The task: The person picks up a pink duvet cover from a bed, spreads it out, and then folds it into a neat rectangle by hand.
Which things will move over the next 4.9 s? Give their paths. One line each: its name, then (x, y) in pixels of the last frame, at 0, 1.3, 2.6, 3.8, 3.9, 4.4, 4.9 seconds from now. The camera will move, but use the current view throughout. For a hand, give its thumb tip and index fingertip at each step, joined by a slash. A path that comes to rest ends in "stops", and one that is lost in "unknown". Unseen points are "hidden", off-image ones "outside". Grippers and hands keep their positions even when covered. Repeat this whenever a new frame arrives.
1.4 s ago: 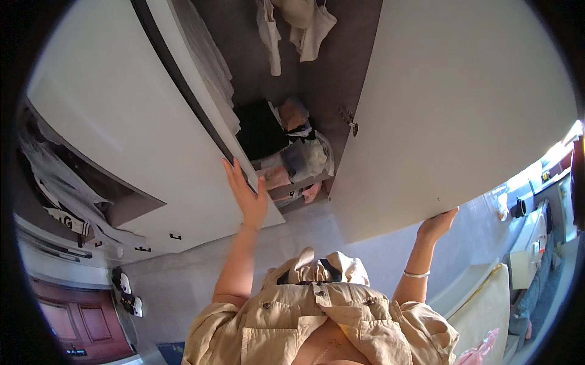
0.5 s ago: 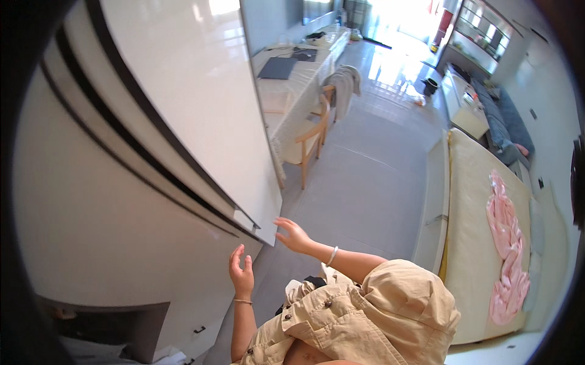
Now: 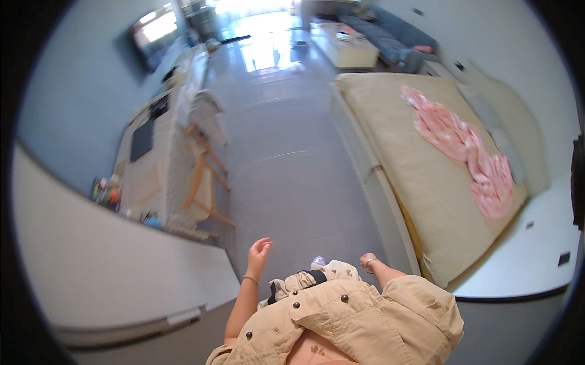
pink duvet cover: (462, 146) (462, 146) (462, 146) (446, 139) (447, 133) (448, 127) (436, 127)
left hand: (268, 245)/(269, 239) (335, 137)/(335, 139) outside (408, 126)/(407, 128) (401, 124)/(400, 126) (368, 92)/(366, 96) (402, 92)/(399, 99)
right hand: (361, 259)/(360, 261) (369, 157)/(368, 158) unknown

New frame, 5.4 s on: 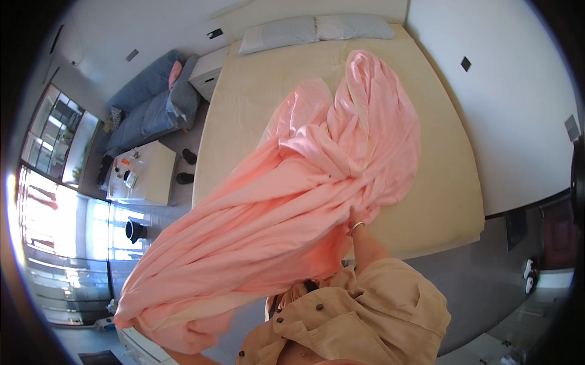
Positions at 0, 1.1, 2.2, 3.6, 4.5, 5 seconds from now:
pink duvet cover: (302, 196) (256, 195) (310, 288) (250, 196) (267, 193) (243, 219)
left hand: (151, 273)/(159, 263) (140, 230)/(147, 221) (247, 284)/(262, 279) (161, 247)/(160, 234) (255, 244)/(264, 243) (244, 241)/(251, 240)
right hand: (358, 209)/(359, 212) (311, 217)/(312, 214) (513, 283)/(516, 265) (336, 224)/(339, 213) (295, 221)/(291, 220) (268, 251)/(272, 247)

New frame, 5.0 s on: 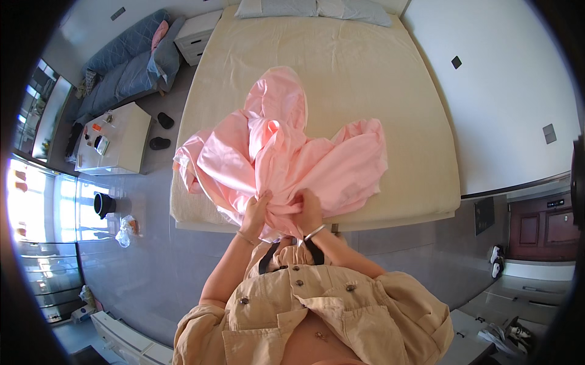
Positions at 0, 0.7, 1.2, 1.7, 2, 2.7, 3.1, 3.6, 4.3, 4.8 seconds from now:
pink duvet cover: (279, 164) (268, 171) (256, 164) (250, 166) (253, 166) (248, 168) (249, 169) (255, 167) (289, 178) (306, 166)
left hand: (268, 192)/(273, 192) (166, 177)/(176, 170) (192, 190)/(196, 186) (228, 195)/(235, 189) (232, 182)/(243, 176) (229, 180)/(240, 172) (227, 181)/(236, 175) (237, 193)/(231, 190) (267, 159)/(257, 142) (200, 114)/(200, 113)
right hand: (290, 205)/(296, 200) (348, 219)/(351, 210) (371, 113)/(356, 103) (288, 201)/(285, 194) (270, 207)/(270, 203) (241, 229)/(251, 204) (244, 225)/(250, 202) (280, 236)/(273, 233) (382, 293)/(379, 289) (435, 197)/(435, 190)

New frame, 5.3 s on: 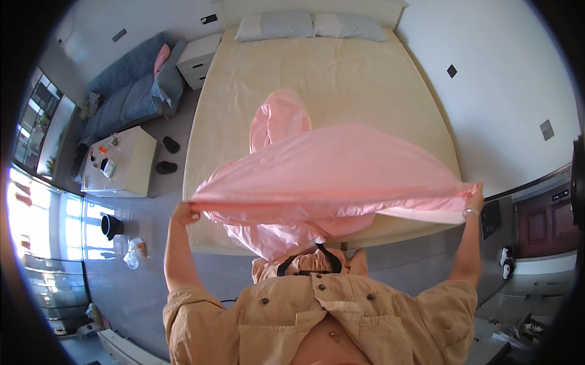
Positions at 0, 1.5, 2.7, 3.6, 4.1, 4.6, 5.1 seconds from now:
pink duvet cover: (311, 178) (409, 209) (388, 198) (309, 196) (309, 196) (288, 200) (310, 207)
left hand: (195, 202)/(196, 202) (348, 16)/(349, 11) (416, 192)/(412, 184) (302, 308)/(298, 309) (231, 265)/(223, 268) (217, 221)/(210, 222) (387, 247)/(394, 225)
right hand: (471, 189)/(477, 180) (441, 284)/(438, 281) (461, 247)/(459, 250) (383, 259)/(382, 261) (346, 250)/(349, 256) (327, 284)/(326, 285) (343, 268)/(348, 261)

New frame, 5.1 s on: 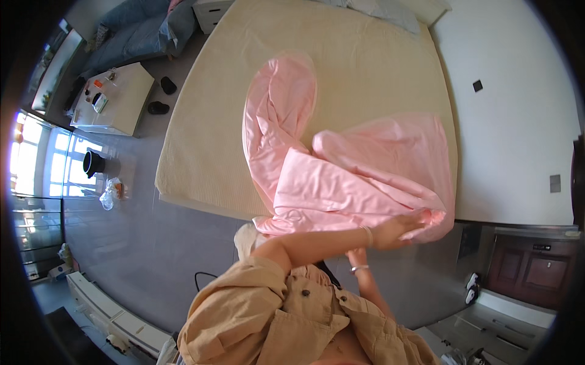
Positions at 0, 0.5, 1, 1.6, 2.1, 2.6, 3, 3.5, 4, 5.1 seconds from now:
pink duvet cover: (343, 178) (337, 181) (325, 172) (310, 196) (325, 216) (347, 224) (244, 127) (286, 144) (290, 147) (211, 146)
left hand: (408, 238)/(420, 219) (248, 206)/(248, 194) (260, 170)/(261, 162) (243, 301)/(270, 284) (276, 196)/(288, 175) (262, 130)/(284, 129) (150, 127)/(147, 125) (235, 180)/(232, 163) (206, 165)/(208, 166) (111, 192)/(113, 192)
right hand: (346, 246)/(351, 240) (312, 236)/(317, 235) (303, 224)/(303, 226) (331, 186)/(323, 177) (389, 257)/(393, 244) (334, 213)/(359, 189) (211, 41)/(242, 17) (268, 249)/(272, 246) (266, 246)/(267, 242) (158, 158)/(163, 156)

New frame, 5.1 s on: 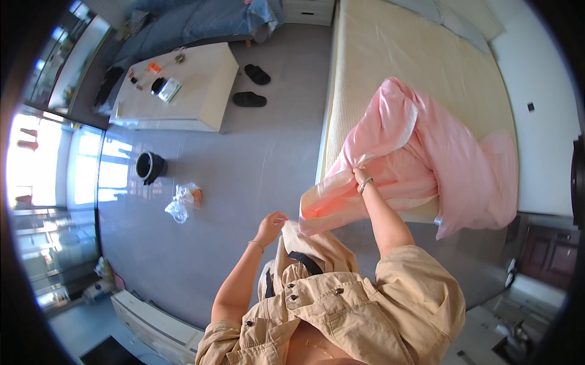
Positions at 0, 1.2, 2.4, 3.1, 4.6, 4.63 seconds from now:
pink duvet cover: (416, 160) (440, 116) (419, 80) (416, 114) (419, 139) (420, 138)
left hand: (281, 223)/(283, 221) (311, 86)/(315, 88) (406, 8)/(407, 13) (360, 73)/(367, 77) (429, 90)/(423, 95) (425, 89)/(420, 93)
right hand: (349, 170)/(349, 167) (369, 105)/(362, 109) (337, 25)/(345, 36) (329, 129)/(331, 140) (423, 171)/(423, 166) (425, 169)/(424, 165)

